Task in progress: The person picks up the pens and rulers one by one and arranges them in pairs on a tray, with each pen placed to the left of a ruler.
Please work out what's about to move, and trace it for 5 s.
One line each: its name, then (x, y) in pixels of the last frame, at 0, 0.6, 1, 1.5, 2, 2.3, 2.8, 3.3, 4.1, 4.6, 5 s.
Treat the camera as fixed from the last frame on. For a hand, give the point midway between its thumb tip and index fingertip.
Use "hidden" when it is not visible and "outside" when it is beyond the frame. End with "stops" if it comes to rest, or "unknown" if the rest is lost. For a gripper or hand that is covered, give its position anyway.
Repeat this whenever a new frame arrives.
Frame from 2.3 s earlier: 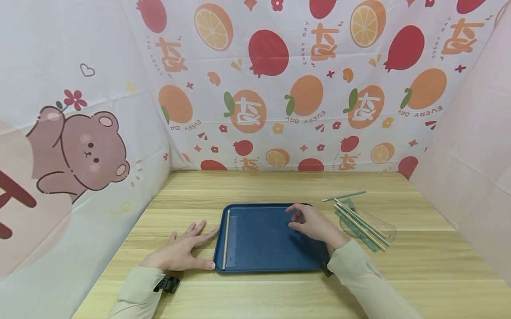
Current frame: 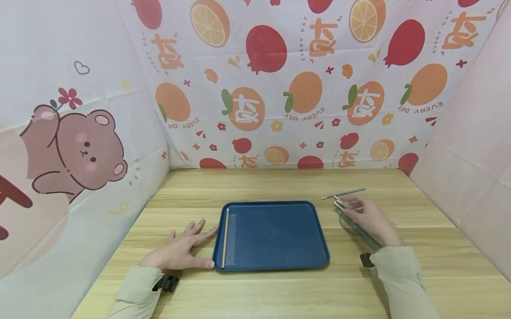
yellow wooden pencil: (357, 224) (357, 224) (357, 224) (358, 224) (358, 224) (358, 224) (358, 223) (356, 221) (348, 212) (340, 211) (334, 209)
right hand: (329, 206) (338, 211) (342, 216) (344, 220) (346, 221) (345, 223) (344, 223) (343, 219) (334, 207) (325, 203) (319, 202)

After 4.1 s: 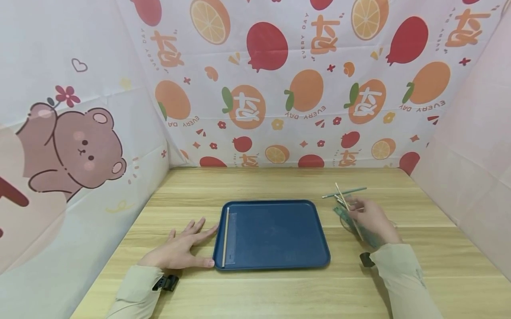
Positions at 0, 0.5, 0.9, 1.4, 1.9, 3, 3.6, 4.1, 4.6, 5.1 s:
yellow wooden pencil: (349, 212) (341, 211) (335, 209) (323, 208) (310, 211) (291, 217) (284, 219) (279, 220) (273, 222) (267, 224)
right hand: (335, 207) (326, 202) (320, 201) (310, 202) (296, 201) (275, 209) (267, 211) (263, 212) (257, 214) (250, 216)

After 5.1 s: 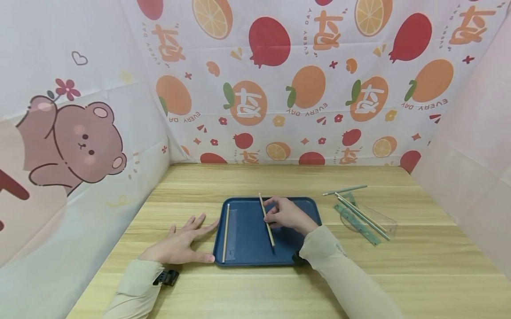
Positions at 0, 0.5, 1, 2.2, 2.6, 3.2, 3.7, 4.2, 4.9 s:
yellow wooden pencil: (267, 221) (258, 224) (250, 228) (244, 231) (241, 231) (239, 233) stops
right hand: (250, 213) (241, 217) (232, 221) (227, 225) (224, 226) stops

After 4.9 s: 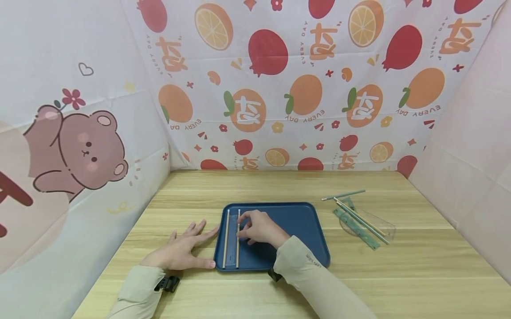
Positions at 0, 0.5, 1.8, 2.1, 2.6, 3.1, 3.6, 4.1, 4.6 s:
right hand: (222, 231) (230, 228) (249, 225) (258, 224) (275, 222) (295, 216) (312, 212) (325, 214) (336, 216)

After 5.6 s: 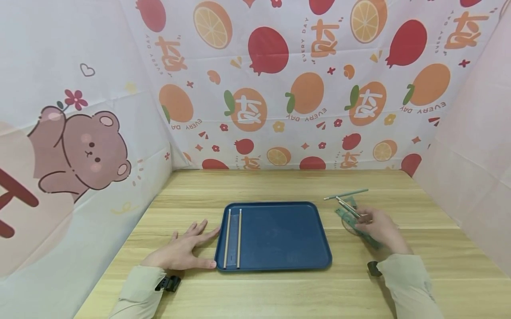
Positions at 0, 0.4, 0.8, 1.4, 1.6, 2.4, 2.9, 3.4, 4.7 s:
translucent green ruler: (359, 229) (359, 228) (358, 228) (357, 228) (356, 229) (356, 229) (356, 229) (352, 227) (338, 215)
right hand: (344, 220) (344, 223) (344, 224) (342, 224) (343, 223) (344, 222) (344, 220) (339, 218) (327, 205)

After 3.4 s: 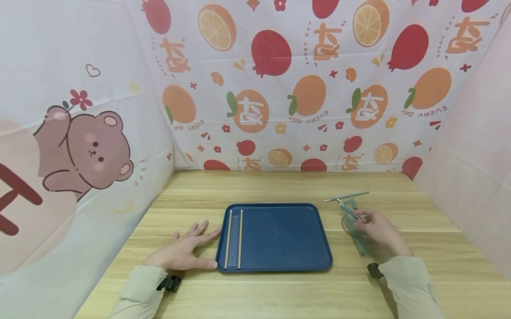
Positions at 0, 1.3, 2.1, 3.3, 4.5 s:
translucent green ruler: (354, 229) (341, 217) (325, 215) (302, 218) (271, 225)
right hand: (340, 220) (329, 207) (313, 207) (290, 209) (259, 215)

